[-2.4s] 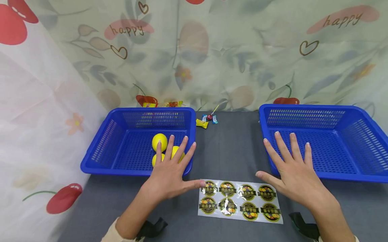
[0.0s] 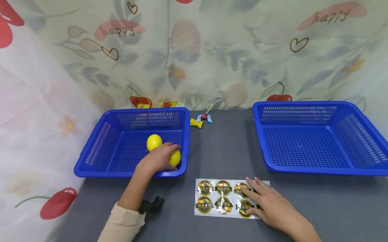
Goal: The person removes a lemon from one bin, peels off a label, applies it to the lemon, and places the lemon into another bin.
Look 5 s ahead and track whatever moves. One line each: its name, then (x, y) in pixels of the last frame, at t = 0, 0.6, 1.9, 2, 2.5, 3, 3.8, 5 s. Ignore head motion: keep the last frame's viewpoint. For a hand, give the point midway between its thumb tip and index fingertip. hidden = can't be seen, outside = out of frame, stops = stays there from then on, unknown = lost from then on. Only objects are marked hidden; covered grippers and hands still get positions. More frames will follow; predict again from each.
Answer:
yellow lemon: (173, 157) (168, 146) (222, 155) (222, 156) (216, 156) (213, 157) stops
round black and gold sticker: (205, 188) (205, 188) (205, 188) (205, 188) (205, 188) (205, 188) (205, 188) (209, 176)
left hand: (180, 157) (175, 145) (226, 152) (226, 152) (222, 154) (215, 155) (207, 183) (212, 172)

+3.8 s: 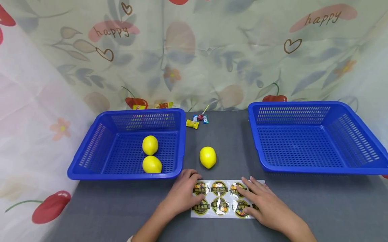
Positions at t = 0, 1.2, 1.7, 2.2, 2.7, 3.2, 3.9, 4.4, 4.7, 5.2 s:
round black and gold sticker: (201, 189) (205, 177) (204, 164) (202, 156) (201, 153) (201, 154) (203, 154) (206, 153) (207, 153) (211, 154)
left hand: (203, 184) (208, 173) (206, 157) (202, 148) (202, 146) (202, 146) (204, 148) stops
right hand: (237, 195) (237, 196) (230, 180) (220, 163) (215, 151) (213, 148) (211, 147) (210, 147) (211, 147) (215, 147)

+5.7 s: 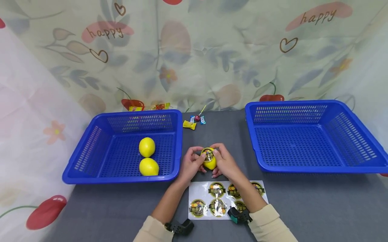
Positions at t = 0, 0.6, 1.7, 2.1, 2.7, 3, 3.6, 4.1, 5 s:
yellow lemon: (209, 159) (211, 158) (212, 158) (213, 157) (214, 154) (228, 132) (262, 118) (261, 127) (261, 129)
round black and gold sticker: (207, 155) (210, 154) (212, 154) (213, 154) (216, 152) (231, 131) (264, 114) (258, 123) (260, 125)
right hand: (212, 148) (214, 147) (215, 147) (207, 152) (209, 151) (222, 132) (255, 118) (253, 127) (259, 125)

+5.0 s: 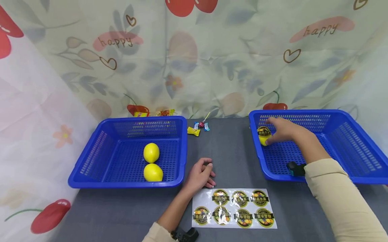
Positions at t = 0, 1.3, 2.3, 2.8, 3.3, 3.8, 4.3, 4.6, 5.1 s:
yellow lemon: (153, 173) (153, 173) (155, 174) (156, 172) (160, 171) (168, 158) (193, 156) (221, 165) (218, 166)
left hand: (212, 161) (166, 159) (160, 172) (162, 170) (167, 170) (176, 156) (199, 154) (224, 161) (223, 163)
right hand: (262, 133) (255, 204) (254, 204) (254, 203) (253, 203) (247, 202) stops

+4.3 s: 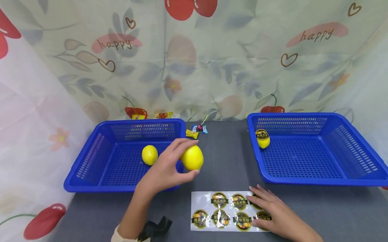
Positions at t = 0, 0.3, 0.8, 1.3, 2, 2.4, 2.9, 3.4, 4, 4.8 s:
yellow lemon: (192, 158) (220, 167) (216, 168) stops
round black and gold sticker: (219, 200) (219, 200) (219, 200) (219, 200) (219, 200) (220, 200) (220, 199) (220, 188) (214, 169) (212, 162)
left hand: (198, 156) (223, 163) (222, 165) (220, 162) (215, 182) (219, 197) (219, 200) (220, 182) (212, 163) (210, 155)
right hand: (246, 206) (246, 206) (246, 206) (246, 206) (246, 206) (246, 206) (246, 206) (245, 206) (235, 182) (218, 156)

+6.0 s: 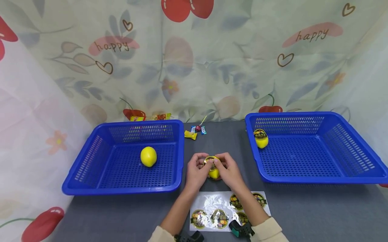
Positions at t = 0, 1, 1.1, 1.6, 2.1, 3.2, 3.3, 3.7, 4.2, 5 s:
yellow lemon: (213, 169) (214, 168) (214, 168) (214, 168) (215, 167) (216, 167) (215, 167) (216, 166) (223, 163) (277, 125)
round black and gold sticker: (212, 163) (213, 164) (213, 164) (213, 163) (214, 163) (215, 163) (215, 162) (216, 163) (224, 160) (280, 122)
left hand: (209, 156) (209, 158) (209, 158) (209, 159) (209, 160) (207, 159) (208, 159) (209, 161) (210, 163) (210, 164)
right hand: (214, 156) (215, 156) (216, 156) (216, 156) (218, 156) (219, 154) (218, 153) (210, 164) (218, 161) (269, 126)

